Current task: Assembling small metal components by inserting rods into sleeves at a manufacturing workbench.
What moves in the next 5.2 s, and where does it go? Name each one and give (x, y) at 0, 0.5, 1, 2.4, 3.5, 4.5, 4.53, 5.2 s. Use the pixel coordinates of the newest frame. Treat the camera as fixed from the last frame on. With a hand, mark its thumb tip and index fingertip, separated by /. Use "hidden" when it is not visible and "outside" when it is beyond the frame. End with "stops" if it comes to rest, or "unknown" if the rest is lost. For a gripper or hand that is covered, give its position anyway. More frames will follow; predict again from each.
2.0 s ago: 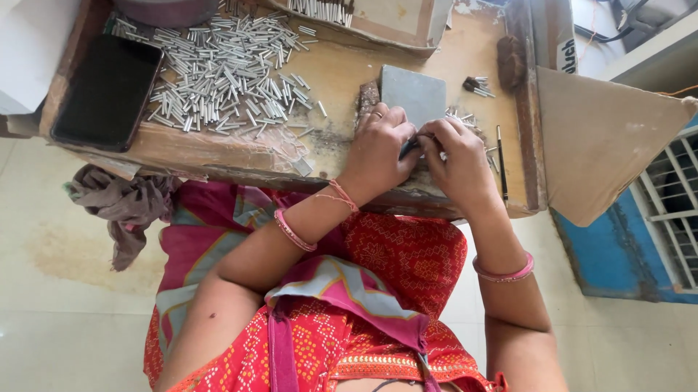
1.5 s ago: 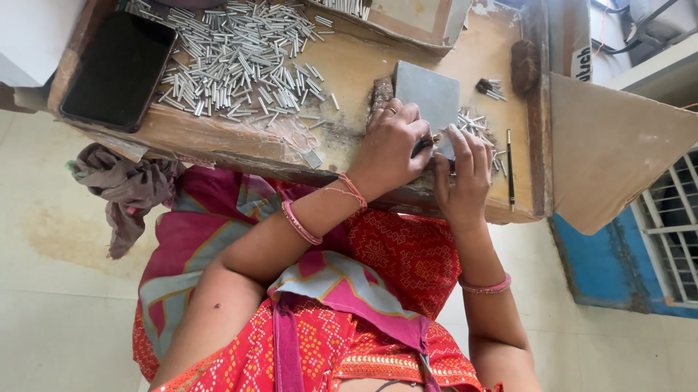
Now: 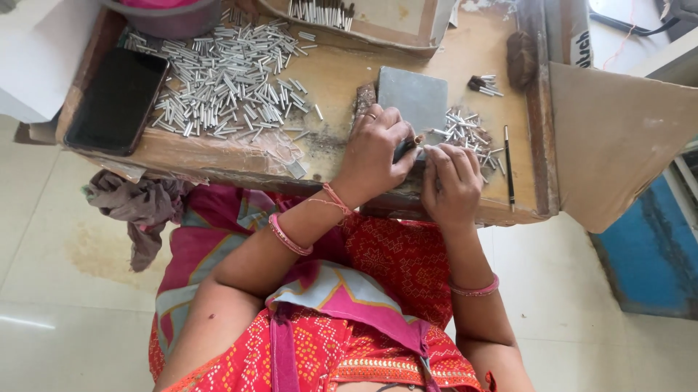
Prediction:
tuft of brown bristles: (421, 138) (426, 137) (426, 142) (433, 147) (440, 215) (434, 199) (434, 199) (431, 206)
left hand: (416, 149)/(410, 139) (424, 149)/(419, 139) (423, 154)/(419, 143) (421, 155)/(417, 138) (433, 221)/(431, 219) (431, 206)/(427, 207) (431, 206)/(427, 207) (425, 209)/(421, 212)
right hand: (431, 156)/(431, 147) (437, 169)/(437, 155) (437, 156)/(474, 126) (445, 136)/(447, 136) (455, 216)/(457, 213) (443, 204)/(442, 198) (442, 205)/(442, 198) (429, 216)/(434, 204)

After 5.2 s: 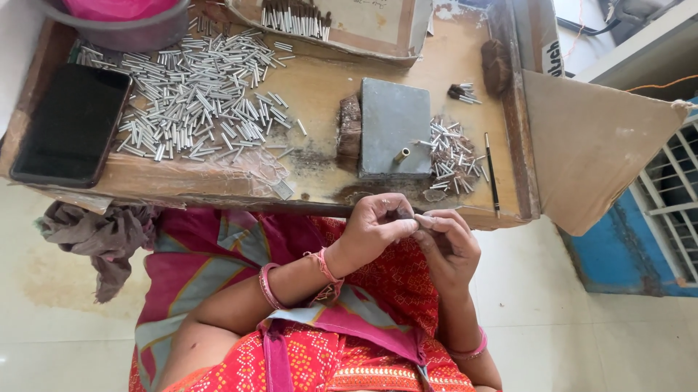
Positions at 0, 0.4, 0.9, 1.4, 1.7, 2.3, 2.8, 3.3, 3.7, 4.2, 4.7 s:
tuft of brown bristles: (419, 221) (419, 234) (439, 243) (448, 245) (452, 245) (462, 252) (452, 240) (437, 239) (435, 234) (430, 227) (428, 220)
left hand: (413, 225)/(409, 228) (414, 238)/(410, 240) (436, 249)/(430, 251) (446, 276)/(439, 268) (454, 279)/(446, 272) (457, 262)/(457, 255) (445, 243)/(444, 246) (432, 238)/(430, 241) (432, 237)/(431, 241) (434, 246)/(428, 241) (433, 242)/(432, 230)
right hand: (417, 231)/(422, 220) (418, 244)/(424, 235) (443, 246)/(445, 242) (452, 246)/(457, 241) (457, 244)/(460, 240) (470, 246)/(471, 242) (451, 243)/(453, 240) (439, 240)/(440, 237) (439, 236)/(440, 232) (438, 227)/(441, 223) (434, 223)/(437, 218)

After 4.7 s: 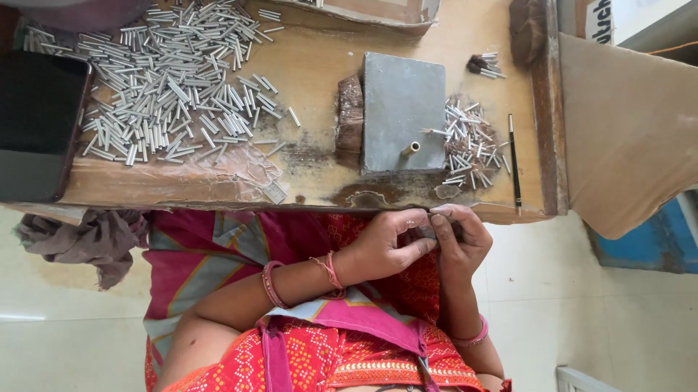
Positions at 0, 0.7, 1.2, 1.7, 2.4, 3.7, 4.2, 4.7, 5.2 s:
tuft of brown bristles: (430, 216) (441, 236) (433, 241) (441, 213) (419, 222) (427, 233) (427, 239) (431, 246) (436, 255)
silver metal sleeve: (294, 117) (294, 117) (294, 117) (280, 125) hidden (419, 231) (422, 241) (425, 244) (429, 251)
left hand: (433, 245)/(434, 231) (435, 240)/(435, 243) (426, 246)/(423, 245) (273, 119)/(276, 107) (375, 211)/(398, 207) (414, 233)/(407, 224) (418, 244)/(407, 240) (420, 247)/(412, 244) (423, 251)/(419, 248)
right hand: (438, 217)/(441, 212) (440, 241)/(447, 236) (435, 247)/(442, 243) (448, 203)/(449, 203) (433, 216)/(433, 215) (442, 238)/(441, 235) (433, 236)/(436, 237) (432, 249)/(436, 240) (435, 259)/(444, 250)

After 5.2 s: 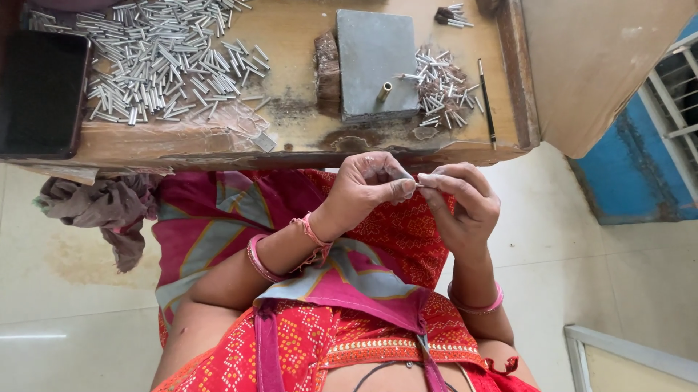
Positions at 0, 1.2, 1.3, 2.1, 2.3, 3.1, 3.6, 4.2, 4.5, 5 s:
silver metal sleeve: (416, 184) (415, 193) (416, 191) hidden hidden (412, 182) (401, 183) (402, 185) stops
left hand: (409, 184)/(406, 183) (414, 187)/(403, 199) (415, 186)/(402, 201) (410, 175)/(404, 187) (413, 179)/(403, 185) (419, 187)/(409, 187) (413, 185)/(401, 184) (416, 185)/(402, 187) stops
right hand: (420, 188)/(427, 175) (419, 196)/(428, 189) (421, 195)/(427, 188) (418, 182)/(417, 179) (417, 181)/(420, 176) (425, 186)/(423, 182) (418, 187)/(414, 184) stops

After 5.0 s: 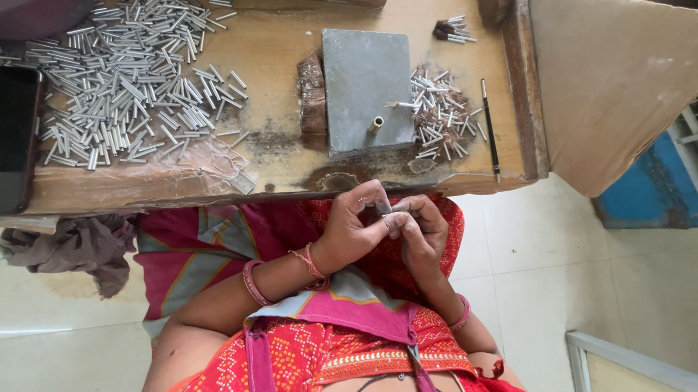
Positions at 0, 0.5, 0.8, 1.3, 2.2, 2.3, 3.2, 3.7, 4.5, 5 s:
silver metal sleeve: (388, 215) (390, 220) hidden hidden (403, 183) (403, 184) hidden hidden hidden hidden
left hand: (402, 215)/(385, 218) (400, 220)/(384, 219) (400, 224)/(384, 221) (400, 225)/(385, 222) (398, 179)/(389, 188) (399, 182)/(387, 191) (324, 115)/(302, 59) (308, 89)/(324, 60) (319, 92)/(314, 77) (318, 90)/(308, 68)
right hand: (407, 216)/(401, 210) (405, 218)/(400, 213) (405, 223)/(398, 217) (404, 226)/(398, 219) (407, 189)/(413, 184) (409, 186)/(413, 178) (421, 127)/(421, 123) (330, 132)/(324, 118) (326, 93)/(328, 84) (346, 143)/(345, 137)

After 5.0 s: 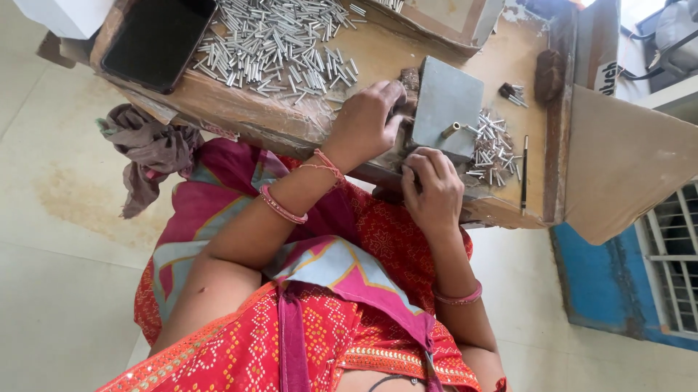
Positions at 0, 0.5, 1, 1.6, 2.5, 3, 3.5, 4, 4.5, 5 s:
small brass tube mould: (450, 130) (450, 130) (450, 130) (450, 130) (455, 128) (448, 130) (447, 129) (450, 128) (454, 118) (461, 111)
tuft of brown bristles: hidden hidden (418, 191) (434, 169) (459, 134) hidden hidden hidden (460, 120) (461, 122)
left hand: (397, 120)/(397, 103) (403, 120)/(403, 112) (402, 179)/(438, 154) (431, 198)/(426, 193) (451, 139)/(443, 124) (449, 137)/(448, 122) (449, 140)/(446, 124) (451, 139)/(447, 125) (453, 134)/(448, 121) (452, 134)/(452, 118)
right hand: (408, 166)/(411, 160) (406, 177)/(408, 170) (435, 188)/(433, 182) (413, 221)/(417, 212) (473, 126)/(472, 122) (455, 134)/(458, 114) (456, 145)/(477, 114) (458, 145)/(473, 117) (458, 140)/(462, 127) (464, 136)/(469, 122)

